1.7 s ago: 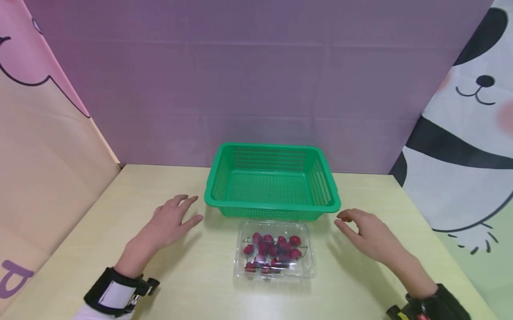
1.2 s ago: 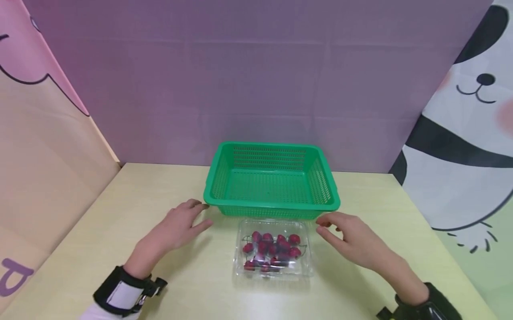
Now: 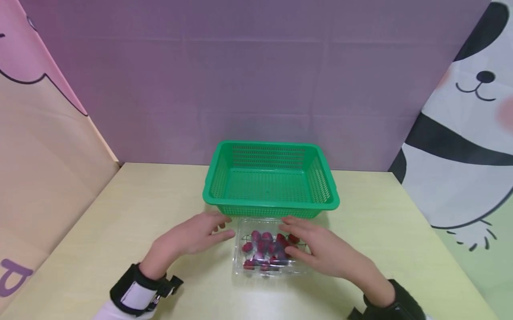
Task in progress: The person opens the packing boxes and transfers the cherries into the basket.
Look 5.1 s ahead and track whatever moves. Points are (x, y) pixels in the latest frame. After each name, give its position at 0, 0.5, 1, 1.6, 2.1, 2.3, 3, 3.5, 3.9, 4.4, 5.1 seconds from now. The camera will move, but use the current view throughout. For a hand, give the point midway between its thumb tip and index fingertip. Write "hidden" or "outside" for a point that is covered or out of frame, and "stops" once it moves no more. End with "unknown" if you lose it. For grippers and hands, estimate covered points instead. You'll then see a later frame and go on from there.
clear plastic clamshell box: (273, 248) (272, 249) (270, 254) (272, 266) (276, 270) (278, 270) (281, 270) (283, 269) (286, 268) (289, 266) (290, 265)
left hand: (238, 226) (241, 241) (245, 241) (247, 242) (252, 239) (255, 239) (258, 237) (256, 239) (256, 248) (257, 248) (261, 249)
right hand: (284, 239) (281, 245) (279, 255) (279, 258) (278, 255) (273, 250) (258, 266) unknown

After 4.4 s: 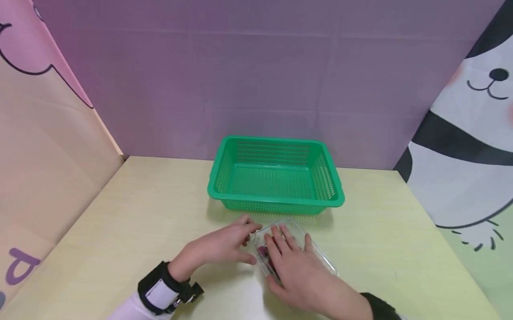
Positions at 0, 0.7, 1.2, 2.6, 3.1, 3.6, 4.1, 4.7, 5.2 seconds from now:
left hand: (261, 244) (265, 245) (267, 241) (265, 241) (265, 238) (263, 238) (262, 235) (263, 233) (262, 229)
right hand: (267, 255) (269, 249) (270, 247) (274, 251) (275, 248) (274, 249) (274, 250) (277, 245) (286, 238)

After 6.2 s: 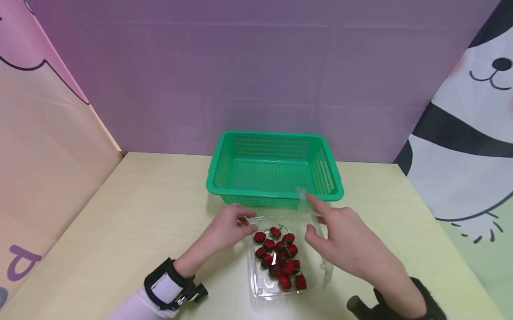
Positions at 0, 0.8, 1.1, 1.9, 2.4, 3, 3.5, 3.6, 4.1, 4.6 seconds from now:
left hand: (258, 223) (256, 219) (255, 218) (253, 218) (254, 219) (256, 218) (261, 218) (265, 221) (273, 230) (272, 232)
right hand: (306, 209) (332, 215) (344, 222) (359, 236) (353, 244) (345, 252) (332, 237) (328, 236) (319, 233) (308, 232)

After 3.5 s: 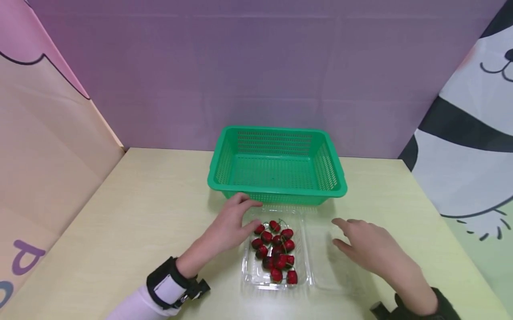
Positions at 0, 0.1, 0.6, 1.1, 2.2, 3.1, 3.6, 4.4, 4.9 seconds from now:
pair of red cherries: (263, 233) (263, 233) (263, 233) (264, 233) (264, 234) (263, 229) (266, 224) (261, 194) (256, 185)
pair of red cherries: (289, 239) (289, 239) (289, 239) (289, 239) (286, 242) (285, 247) (285, 250) (285, 254) (286, 246)
left hand: (263, 215) (266, 218) (275, 227) (274, 229) (271, 232) (268, 227) (268, 217) (258, 188) (253, 180)
right hand: (334, 234) (330, 233) (322, 230) (310, 229) (287, 240) (288, 247) (289, 251) (288, 248) (290, 242)

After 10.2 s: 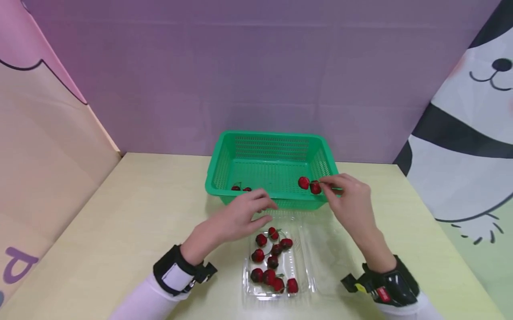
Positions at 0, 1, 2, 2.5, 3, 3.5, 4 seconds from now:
left hand: (276, 215) (286, 228) (284, 237) (283, 238) (281, 237) (280, 236) (280, 232)

